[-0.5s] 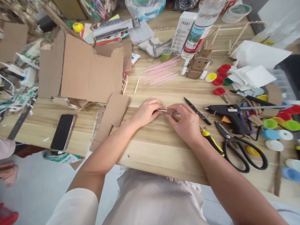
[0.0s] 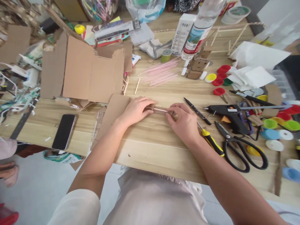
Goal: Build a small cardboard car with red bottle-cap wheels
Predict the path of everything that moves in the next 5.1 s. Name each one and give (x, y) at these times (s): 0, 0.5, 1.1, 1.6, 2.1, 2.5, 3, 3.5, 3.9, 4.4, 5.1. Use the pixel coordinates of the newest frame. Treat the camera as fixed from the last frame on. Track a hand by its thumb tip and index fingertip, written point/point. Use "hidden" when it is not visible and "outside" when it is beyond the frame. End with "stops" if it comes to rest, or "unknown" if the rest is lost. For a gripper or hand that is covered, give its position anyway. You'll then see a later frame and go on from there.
left hand: (152, 111)/(156, 105) (146, 108)/(149, 111) (146, 109)/(150, 111) (146, 109)/(149, 111) (147, 109)/(149, 111) (147, 110)/(149, 112) (148, 110)/(150, 111) (148, 109)/(150, 112) (147, 110)/(150, 112) stops
right hand: (168, 112)/(164, 113) (169, 113)/(164, 112) (169, 113)/(164, 111) (168, 114)/(164, 111) (168, 114)/(164, 112) (168, 115)/(164, 111) (168, 115)/(164, 111) (167, 112)/(175, 109) (167, 112)/(176, 111) (168, 115)/(169, 116) (169, 117)/(166, 120)

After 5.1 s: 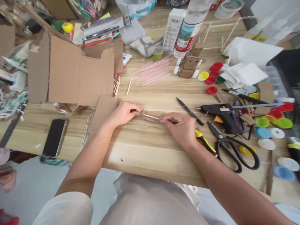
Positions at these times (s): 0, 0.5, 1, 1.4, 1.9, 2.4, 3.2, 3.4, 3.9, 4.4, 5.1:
thin wooden axle stick: (151, 116) (155, 115) (156, 113) (157, 114) (158, 116) (158, 114) (157, 115) (157, 114) (159, 115) stops
small folded cardboard axle bracket: (151, 119) (155, 118) (156, 115) (157, 117) (158, 119) (158, 117) (157, 117) (157, 117) (158, 116) stops
left hand: (140, 113)/(141, 116) (144, 113)/(143, 116) (140, 108)/(141, 114) (146, 110)/(145, 116) (148, 111)/(146, 118) (145, 109)/(146, 115) (142, 109)/(145, 116) (144, 109)/(145, 115) (150, 111)/(150, 116) (151, 113)/(151, 115) (157, 118)/(158, 110)
right hand: (162, 119)/(159, 122) (169, 116)/(163, 122) (168, 114)/(166, 118) (170, 115)/(168, 118) (173, 116)/(166, 123) (174, 115)/(165, 120) (169, 116)/(165, 118) (169, 117)/(165, 118) (170, 117)/(165, 118) (169, 116)/(166, 116) (164, 118)/(160, 115)

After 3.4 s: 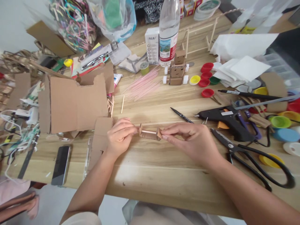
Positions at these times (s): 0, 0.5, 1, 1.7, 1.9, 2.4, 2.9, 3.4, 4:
thin wooden axle stick: (149, 132) (152, 131) (156, 129) (158, 128) (157, 128) (157, 128) (154, 129) (158, 127) (158, 128)
small folded cardboard axle bracket: (150, 135) (151, 133) (156, 131) (158, 129) (158, 129) (158, 129) (152, 128) (156, 128) (159, 129)
left hand: (136, 128)/(139, 134) (142, 129)/(144, 134) (147, 128)/(147, 129) (155, 132)/(155, 123) stops
right hand: (160, 133)/(157, 136) (164, 132)/(158, 135) (165, 129)/(162, 129) (161, 130)/(157, 129) (161, 130)/(158, 128) (166, 131)/(157, 125) (158, 126)/(155, 130) (162, 129)/(155, 127) (166, 131)/(158, 126)

